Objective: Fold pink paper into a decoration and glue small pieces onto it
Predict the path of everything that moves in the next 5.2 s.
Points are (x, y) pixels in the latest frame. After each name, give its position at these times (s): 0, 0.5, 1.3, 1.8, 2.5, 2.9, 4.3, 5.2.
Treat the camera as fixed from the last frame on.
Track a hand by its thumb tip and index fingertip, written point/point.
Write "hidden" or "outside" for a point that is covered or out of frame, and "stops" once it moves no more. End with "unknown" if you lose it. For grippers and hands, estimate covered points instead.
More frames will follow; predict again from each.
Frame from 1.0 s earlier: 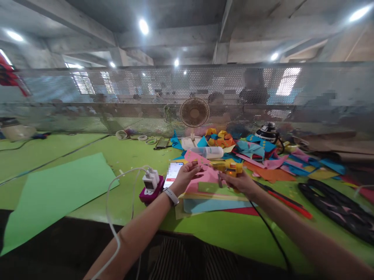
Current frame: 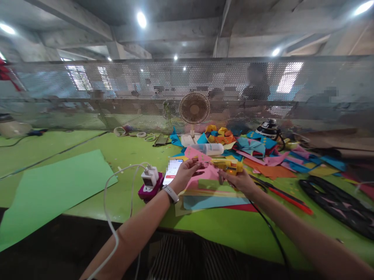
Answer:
yellow hot glue gun: (229, 165) (229, 165) (229, 165) (228, 166) (227, 166) (227, 166) (234, 171) (282, 188)
left hand: (203, 164)/(201, 162) (203, 164)/(202, 162) (203, 164)/(203, 163) (204, 165)/(203, 164) (204, 165)/(204, 164) (204, 165)/(205, 165) (202, 164)/(200, 164) (196, 161)/(194, 161)
right hand: (219, 174)/(225, 178) (219, 173)/(223, 178) (218, 173)/(219, 172) (218, 174)/(217, 171) (218, 175)/(216, 170) (218, 174)/(216, 171) (231, 177)/(233, 176) unknown

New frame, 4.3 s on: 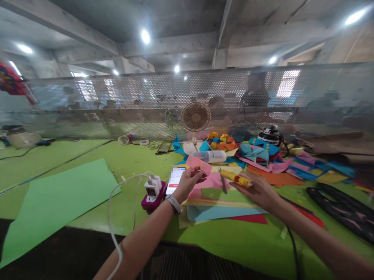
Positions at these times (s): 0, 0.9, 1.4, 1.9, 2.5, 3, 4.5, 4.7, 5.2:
yellow hot glue gun: (238, 180) (290, 198) (324, 210) stops
folded pink paper decoration: (199, 164) (194, 163) (189, 161) (191, 162) stops
metal tweezers: (223, 181) (223, 181) (224, 180) (231, 165) (226, 175) (224, 171) (219, 180) stops
left hand: (205, 172)/(204, 172) (200, 169)/(198, 169) (195, 166)/(193, 166) (197, 167)/(195, 167) stops

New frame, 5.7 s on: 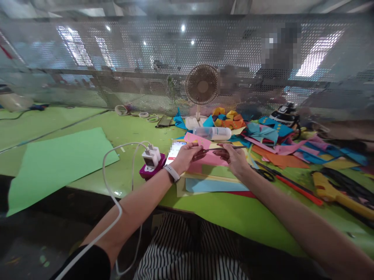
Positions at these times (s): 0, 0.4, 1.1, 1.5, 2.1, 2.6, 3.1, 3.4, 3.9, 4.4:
metal tweezers: (218, 149) (219, 148) (218, 148) (218, 147) (227, 145) stops
right hand: (224, 145)/(219, 145) (224, 144)/(221, 145) (224, 143)/(221, 144) (225, 142)/(222, 143) (229, 139)/(227, 140) stops

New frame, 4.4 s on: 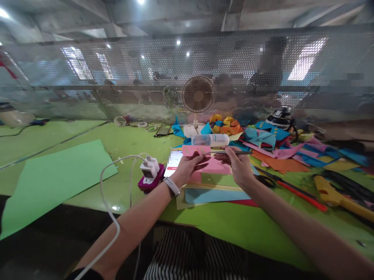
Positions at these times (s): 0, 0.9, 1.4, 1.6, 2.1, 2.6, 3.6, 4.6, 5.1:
folded pink paper decoration: (196, 150) (203, 151) (201, 152) (201, 153) (203, 151) (202, 152) (213, 140) (227, 102) (209, 108)
metal tweezers: (227, 153) (232, 155) (231, 158) (231, 159) (234, 158) (234, 158) (239, 145) (243, 114) (261, 134)
left hand: (204, 156)/(205, 155) (210, 160)/(211, 160) (211, 161)/(210, 157) (211, 162)/(210, 157) (214, 164)/(212, 156) (213, 163)/(212, 157) (202, 153)/(197, 140) (201, 151)/(198, 144) (201, 151)/(200, 144)
right hand: (227, 147)/(223, 148) (218, 155)/(217, 148) (216, 156)/(214, 150) (216, 156)/(214, 150) (219, 154)/(216, 148) (218, 155)/(215, 148) (227, 149)/(226, 142) (233, 113)/(237, 111) (251, 137)/(249, 134)

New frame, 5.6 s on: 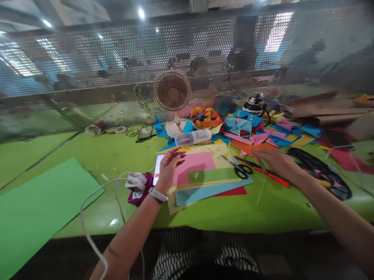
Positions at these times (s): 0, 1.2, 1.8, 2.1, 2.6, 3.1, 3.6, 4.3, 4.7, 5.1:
pink paper sheet: (193, 166) (195, 153) (200, 143) (204, 137) (206, 178) (202, 180) (203, 179) (196, 182) stops
left hand: (180, 156)/(179, 150) (213, 212)/(213, 185) unknown
right hand: (263, 157)/(252, 154) (208, 143)/(209, 142) (217, 139)/(215, 137) (223, 132)/(224, 132) (216, 163)/(217, 160) (222, 190)/(218, 192) (223, 192)/(219, 188) (221, 189)/(212, 188) (227, 176)/(221, 178) (219, 181)/(216, 180)

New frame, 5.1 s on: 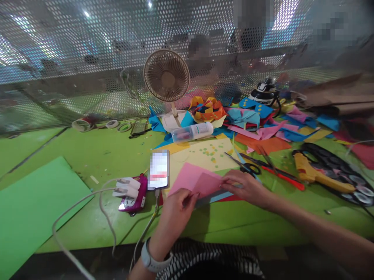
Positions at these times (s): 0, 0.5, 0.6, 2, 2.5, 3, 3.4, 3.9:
left hand: (197, 193)/(192, 205) (213, 213)/(210, 183) (215, 216)/(211, 183) (212, 213)/(211, 184) (210, 213)/(207, 184) (210, 210)/(207, 180) (210, 210)/(211, 182) (209, 209)/(207, 181)
right hand: (223, 187)/(220, 184) (216, 178)/(212, 171) (216, 177)/(213, 170) (219, 169)/(215, 167) (217, 224)/(208, 187) (217, 220)/(209, 184) unknown

